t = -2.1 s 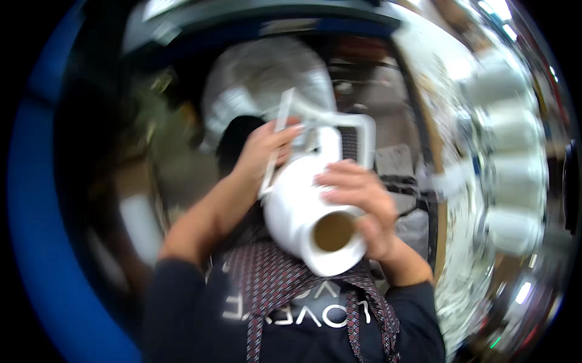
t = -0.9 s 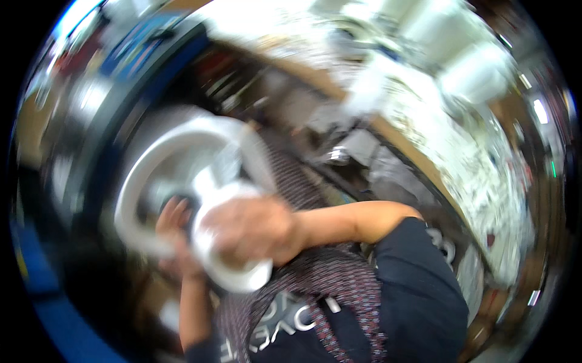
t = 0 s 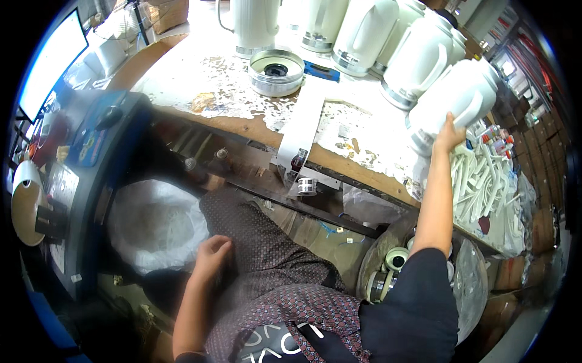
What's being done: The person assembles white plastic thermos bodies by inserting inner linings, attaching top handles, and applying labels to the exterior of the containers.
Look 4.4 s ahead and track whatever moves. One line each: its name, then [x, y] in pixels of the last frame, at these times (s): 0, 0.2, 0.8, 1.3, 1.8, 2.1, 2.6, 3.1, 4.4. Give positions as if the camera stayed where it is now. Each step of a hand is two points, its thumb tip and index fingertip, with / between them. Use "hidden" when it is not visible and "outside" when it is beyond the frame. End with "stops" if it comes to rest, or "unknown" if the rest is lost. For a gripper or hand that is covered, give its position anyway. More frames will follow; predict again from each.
white thermos with chrome band: [452, 104] [474, 117] stops
white thermos shell: hidden hidden hidden hidden hidden [116, 318] [233, 254] [174, 229] [184, 266]
oval label sticker: hidden hidden hidden hidden [301, 208] [319, 176] [271, 180] [145, 297] [224, 297]
left hand: [227, 244]/[228, 243] [224, 258]/[226, 257] [210, 283]/[208, 281] [191, 342]/[179, 340] [152, 330]/[154, 338] [118, 326]/[117, 342] [290, 305]/[255, 312] [185, 297]/[162, 272] [213, 304]/[201, 302]
right hand: [445, 112]/[454, 115] [395, 125]/[426, 112] [340, 133]/[340, 126] [353, 176]/[353, 171] [304, 213]/[307, 203] [318, 180]/[319, 173] [267, 233]/[273, 176] [197, 293]/[165, 301] [234, 289]/[240, 286]

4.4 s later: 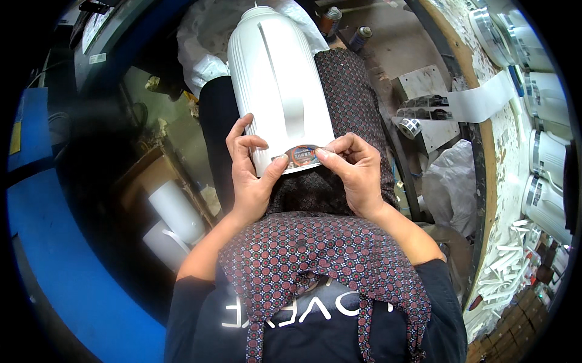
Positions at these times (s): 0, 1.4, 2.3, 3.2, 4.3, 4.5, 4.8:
white thermos shell: [277, 91] [280, 182] [278, 113] [257, 109] [344, 202] [334, 198] [337, 171]
white sealing ring: hidden hidden hidden [350, 57] [372, 197] hidden hidden
left hand: [282, 157]/[265, 146] [175, 182]/outside [321, 162]/[249, 46] [266, 135]/[238, 115] [359, 209]/[328, 82] [357, 217]/[369, 121] [341, 216]/[341, 188]
right hand: [321, 154]/[329, 156] [186, 199]/[224, 142] unknown

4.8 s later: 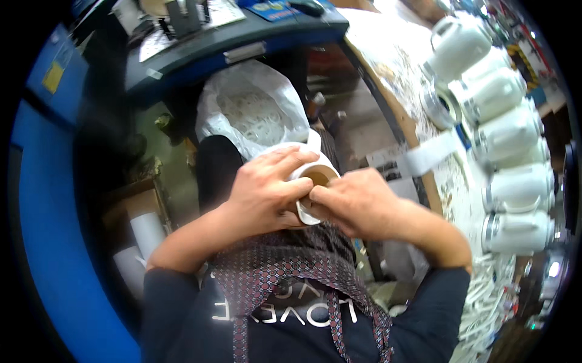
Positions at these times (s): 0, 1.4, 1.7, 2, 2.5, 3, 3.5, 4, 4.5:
white thermos shell: [300, 177] outside outside outside outside stops
white thermos shell: hidden [87, 21] [80, 76] [69, 101] [256, 165] [258, 142] [270, 154] [183, 127] [231, 157]
round white base with chrome band: [441, 105] [441, 105] [441, 105] [441, 105] [441, 105] [441, 105] [440, 98] [337, 175] [349, 184]
left hand: [305, 211]/[303, 186] [96, 62]/[102, 51] [96, 143]/[92, 134] [98, 167]/[101, 148] [128, 136]/[151, 112] [204, 56]/[216, 66] [190, 87]/[202, 84] [104, 139]/[120, 129] [137, 161]/[152, 146]
right hand: [328, 212]/[320, 200] outside outside outside [317, 162]/[315, 142] [413, 276]/[416, 277] [426, 98]/[429, 94] [372, 167]/[373, 160] [341, 182]/[366, 166]

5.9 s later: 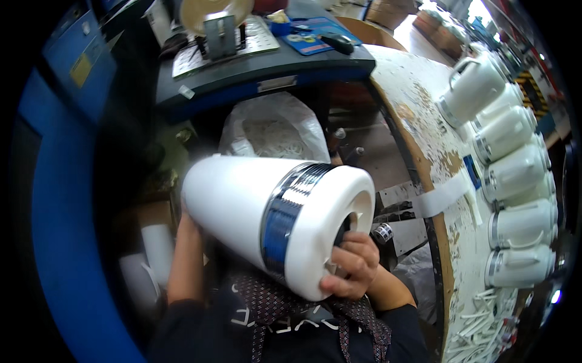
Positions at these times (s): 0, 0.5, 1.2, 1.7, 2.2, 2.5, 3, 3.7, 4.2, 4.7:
white thermos shell: [241, 204] [264, 171] [259, 181] [254, 189] [266, 189] [287, 188] [276, 209] [309, 213] [299, 211] [278, 195]
round white base with chrome band: [318, 229] [368, 186] [359, 214] [350, 215] [354, 213] [362, 206] [344, 231] [372, 237] [361, 228] [353, 226]
left hand: [197, 172]/[210, 161] [153, 175]/[177, 151] [179, 160]/[180, 140] [156, 170]/[180, 153] [185, 167]/[202, 156] [190, 157]/[210, 152] [205, 171]/[217, 170] [193, 169]/[200, 165] [206, 175]/[218, 176] [176, 161]/[197, 155]
right hand: [319, 272]/[309, 281] [372, 228]/[395, 175] [423, 172]/[390, 139] [452, 188]/[438, 148] [422, 184]/[405, 151] [377, 187]/[367, 171] [430, 220]/[417, 205] [423, 234]/[411, 189] [358, 260]/[383, 230] [355, 261]/[368, 250]

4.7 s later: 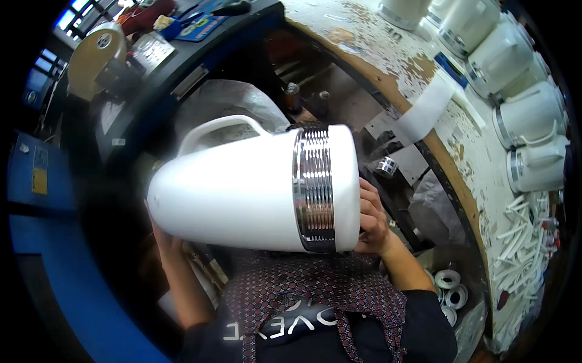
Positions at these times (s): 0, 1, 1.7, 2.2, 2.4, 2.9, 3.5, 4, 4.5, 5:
white thermos shell: [232, 192] [252, 193] [264, 183] [233, 176] [250, 174] [288, 168] [284, 208] [173, 265] [163, 281] [221, 249]
round white base with chrome band: [327, 189] [331, 181] [346, 170] [281, 185] hidden hidden hidden hidden hidden hidden
white U-shaped carry handle: hidden hidden hidden hidden hidden [527, 219] [300, 143] [205, 141] [137, 202] [157, 181]
left hand: [142, 205]/[159, 188] [166, 204]/[181, 194] [162, 204]/[172, 192] [189, 161]/[181, 143] [193, 158]/[185, 136] [280, 177]/[260, 151] [302, 232]/[280, 218] [193, 305]/[157, 286] [175, 346]/[151, 312] [169, 229]/[170, 209]
right hand: [340, 229]/[345, 215] [401, 215]/[382, 147] [344, 204]/[363, 168] [424, 158]/[421, 154] [513, 205]/[529, 217] [517, 232]/[518, 225] [386, 203]/[380, 150] [242, 196]/[243, 220] [180, 244]/[184, 239] [157, 255]/[162, 206]

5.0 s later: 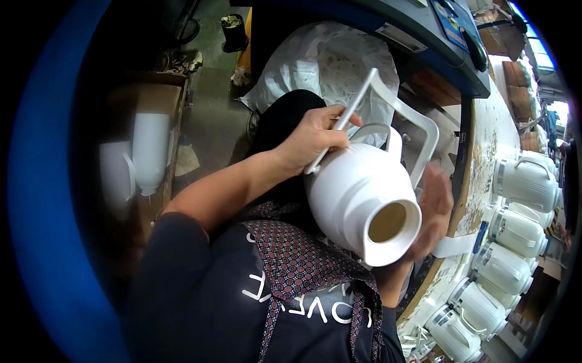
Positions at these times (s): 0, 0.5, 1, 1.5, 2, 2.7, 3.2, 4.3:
white thermos shell: [362, 200] [378, 230] [368, 223] [456, 290] [469, 312] [474, 306] stops
round white base with chrome band: hidden hidden hidden [369, 229] [438, 289] [442, 284] stops
white U-shaped carry handle: [403, 107] [461, 144] [493, 135] hidden hidden hidden hidden hidden
long white strip of labels: [455, 246] [455, 246] [455, 246] [455, 246] [455, 246] [452, 238] [483, 320] [439, 216]
left hand: [349, 141]/[361, 123] [373, 200]/[385, 167] [427, 198]/[413, 173] [372, 225]/[377, 227] [385, 198]/[389, 201] [386, 195]/[391, 197] [465, 310]/[508, 272] [457, 210]/[458, 198]
right hand: [446, 222]/[441, 170] [401, 262]/[388, 237] [425, 305]/[465, 270] [438, 336]/[442, 325] [459, 312]/[459, 320] [477, 237]/[476, 240] [501, 311]/[508, 302] [468, 231]/[478, 237]

